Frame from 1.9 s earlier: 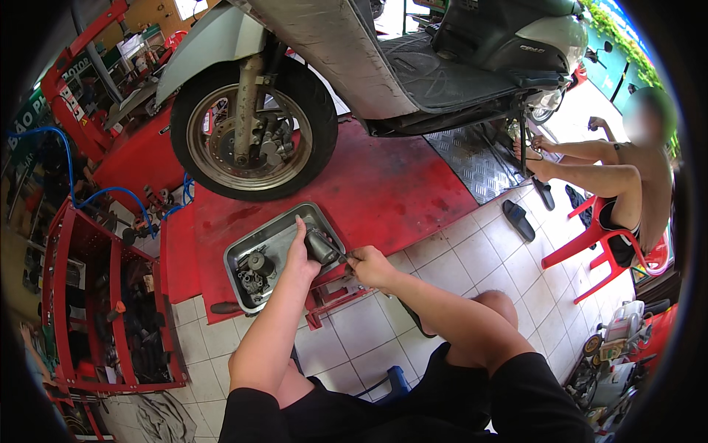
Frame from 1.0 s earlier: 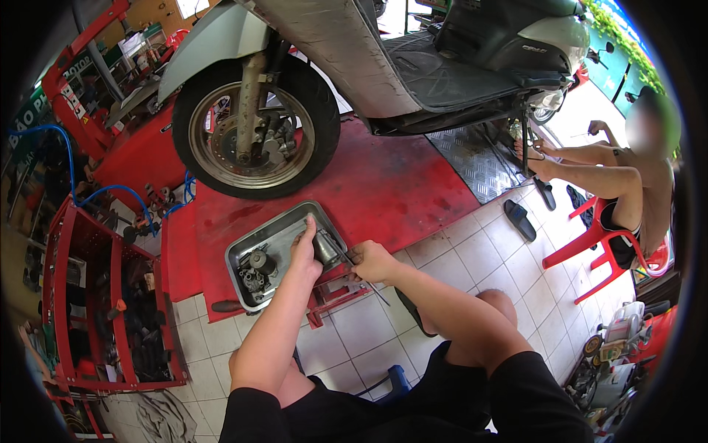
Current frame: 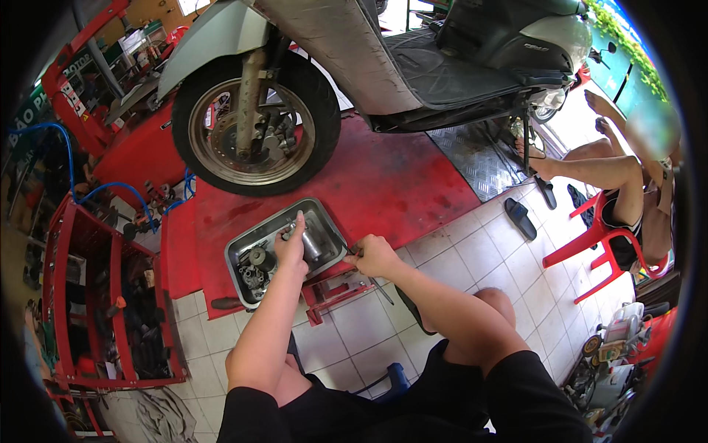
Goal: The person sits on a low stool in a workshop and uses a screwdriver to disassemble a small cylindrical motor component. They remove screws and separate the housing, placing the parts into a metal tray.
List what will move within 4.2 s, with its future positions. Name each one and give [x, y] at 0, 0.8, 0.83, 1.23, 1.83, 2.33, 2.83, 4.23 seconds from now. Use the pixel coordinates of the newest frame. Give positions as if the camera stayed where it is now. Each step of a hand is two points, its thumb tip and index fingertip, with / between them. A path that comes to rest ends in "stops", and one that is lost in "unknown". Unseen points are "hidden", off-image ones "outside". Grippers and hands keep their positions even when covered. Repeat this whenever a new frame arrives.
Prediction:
cylindrical metal motor body: [310, 246] [265, 278] [266, 278] [266, 277] [281, 274] [290, 271] stops
long dark screwdriver tool: [362, 267] [341, 244] [339, 244] [338, 239] [362, 244] stops
grey metal motor end cap: [289, 233] [251, 259] [251, 258] stops
left hand: [300, 213]/[292, 225] [240, 246]/[254, 255] [240, 246]/[254, 255] [242, 245]/[255, 256] [255, 243]/[268, 253] [266, 238]/[278, 251] stops
right hand: [346, 260]/[354, 254] [347, 252]/[345, 249] [347, 252]/[345, 248] [335, 246]/[338, 244] [361, 252]/[361, 248] [361, 247]/[361, 244] [355, 250]/[356, 246] [361, 249]/[361, 247]

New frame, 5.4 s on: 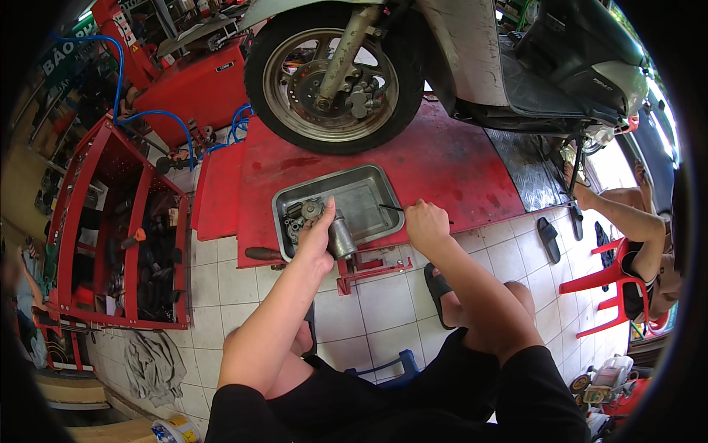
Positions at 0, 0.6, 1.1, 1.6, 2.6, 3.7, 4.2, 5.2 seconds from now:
cylindrical metal motor body: [342, 237] [342, 238] [342, 239] [344, 239] [344, 240] [336, 232] [300, 232] [300, 215]
long dark screwdriver tool: [415, 213] [415, 215] [414, 216] [415, 215] [417, 222] [421, 187] [397, 209] [374, 239]
grey metal motor end cap: [312, 209] [313, 210] [312, 209] [313, 210] [312, 209] [314, 209] [307, 203] [291, 191]
left hand: [331, 199]/[332, 214] [333, 200]/[334, 212] [332, 201]/[333, 214] [333, 202]/[334, 215] [335, 202]/[334, 215] [321, 192]/[331, 207] [269, 196]/[296, 207] [267, 190]/[300, 185]
right hand: [413, 219]/[414, 218] [411, 223]/[413, 220] [408, 224]/[411, 221] [410, 221]/[413, 219] [412, 230]/[413, 226] [420, 193]/[422, 188] [398, 213]/[405, 217] [383, 241]/[375, 248]

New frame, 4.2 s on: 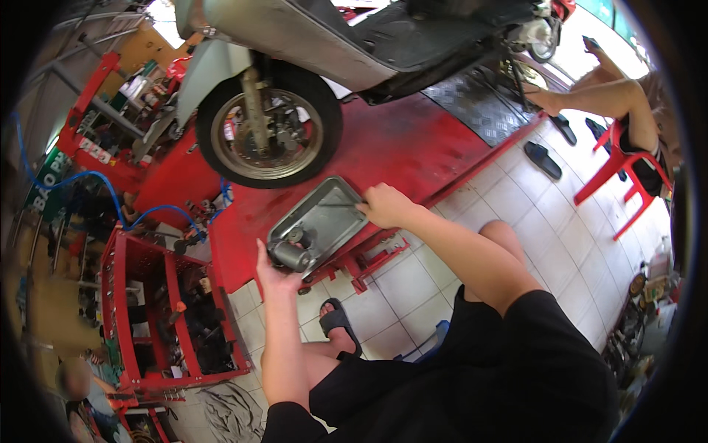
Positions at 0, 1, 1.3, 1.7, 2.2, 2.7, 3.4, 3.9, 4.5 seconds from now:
cylindrical metal motor body: [291, 256] [283, 243] [279, 244] [300, 242] [303, 241] [303, 240] [319, 229] [351, 219] [345, 222]
long dark screwdriver tool: [361, 205] [342, 238] [344, 237] [335, 255] [338, 258] [341, 256] [357, 240] [379, 236] [368, 242]
grey metal motor end cap: [288, 232] [269, 228] [265, 229] [286, 229] [290, 228] [289, 226] [308, 216] [340, 205] [335, 209]
left hand: [256, 239]/[281, 238] [250, 235]/[276, 221] [245, 241]/[269, 221] [268, 225]/[292, 218] [273, 225]/[294, 218] [272, 226]/[294, 217] [292, 212]/[310, 206] [332, 193]/[341, 199] [329, 197]/[338, 206]
right hand: [361, 208]/[372, 208] [347, 237]/[347, 245] [349, 239]/[349, 248] [342, 254]/[343, 267] [346, 257]/[344, 272] [349, 256]/[346, 271] [360, 242]/[361, 252] [388, 253]/[389, 246] [366, 252]/[367, 252]

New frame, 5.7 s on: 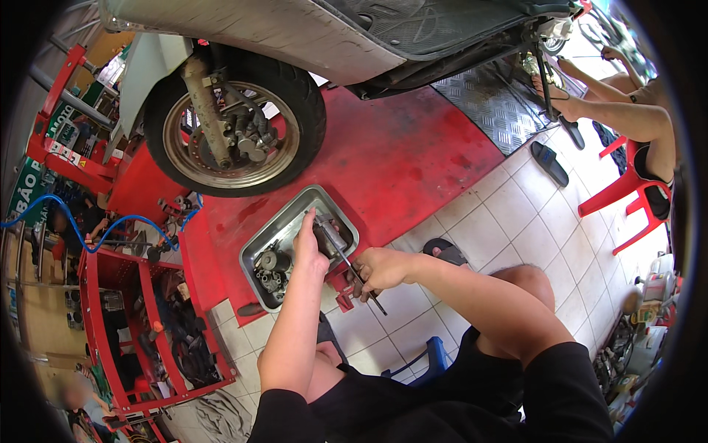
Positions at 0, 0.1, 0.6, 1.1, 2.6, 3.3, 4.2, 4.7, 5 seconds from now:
long dark screwdriver tool: [355, 272] [357, 274] [360, 270] [360, 270] [362, 268] [374, 268] [368, 265] stops
right hand: [356, 294]/[356, 283] [361, 292]/[360, 279] [362, 289]/[369, 276] [360, 286]/[357, 273] [358, 280]/[361, 265] [373, 280]/[373, 261] [369, 271]/[365, 262] [368, 273]/[365, 270] [369, 273]/[366, 268]

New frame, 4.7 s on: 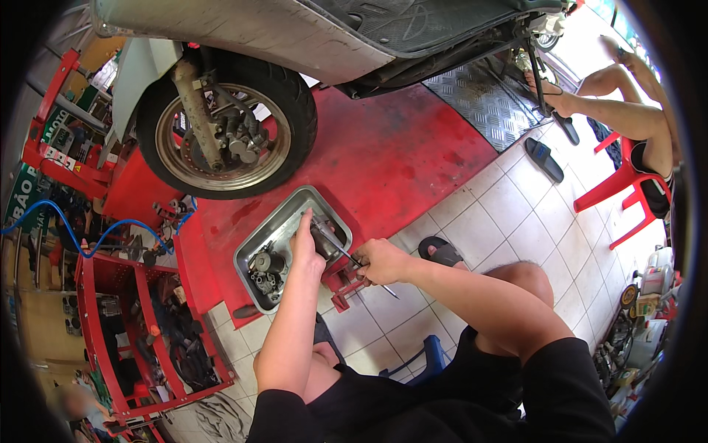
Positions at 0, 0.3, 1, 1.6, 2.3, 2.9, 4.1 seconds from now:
cylindrical metal motor body: [326, 240] [326, 242] [320, 241] [315, 241] [297, 258] [283, 283] [309, 289]
long dark screwdriver tool: [361, 265] [361, 265] [364, 266] [366, 271] [360, 266] [322, 251] [324, 254]
grey metal motor end cap: [316, 221] [316, 223] [304, 226] [294, 228] [285, 241] [285, 273] [311, 271]
right hand: [362, 273]/[360, 270] [363, 272]/[360, 268] [351, 275]/[362, 264] [357, 276]/[373, 276] [343, 254]/[352, 256] [302, 286]/[316, 253] [302, 300]/[310, 252]

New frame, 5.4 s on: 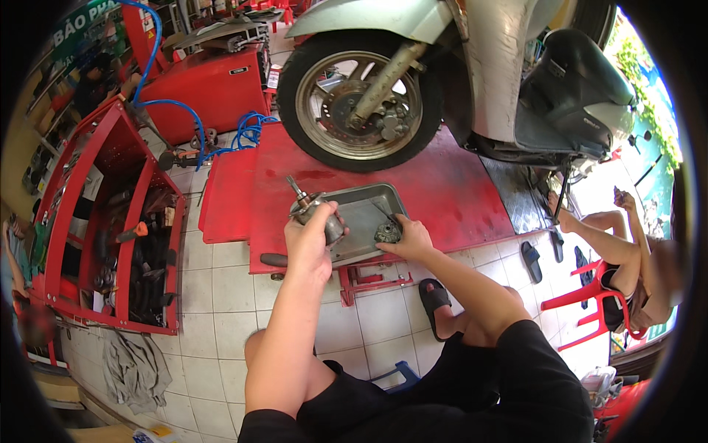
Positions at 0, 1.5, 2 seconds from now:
cylindrical metal motor body: [322, 219] [312, 222] [338, 213]
long dark screwdriver tool: [392, 218] hidden [398, 192]
grey metal motor end cap: [387, 233] [376, 213] [384, 221]
left hand: [332, 202]/[328, 203] [324, 203]/[319, 205] [354, 223]/[341, 213]
right hand: [380, 245]/[396, 218] [371, 228]/[392, 207] [379, 205]/[391, 208]

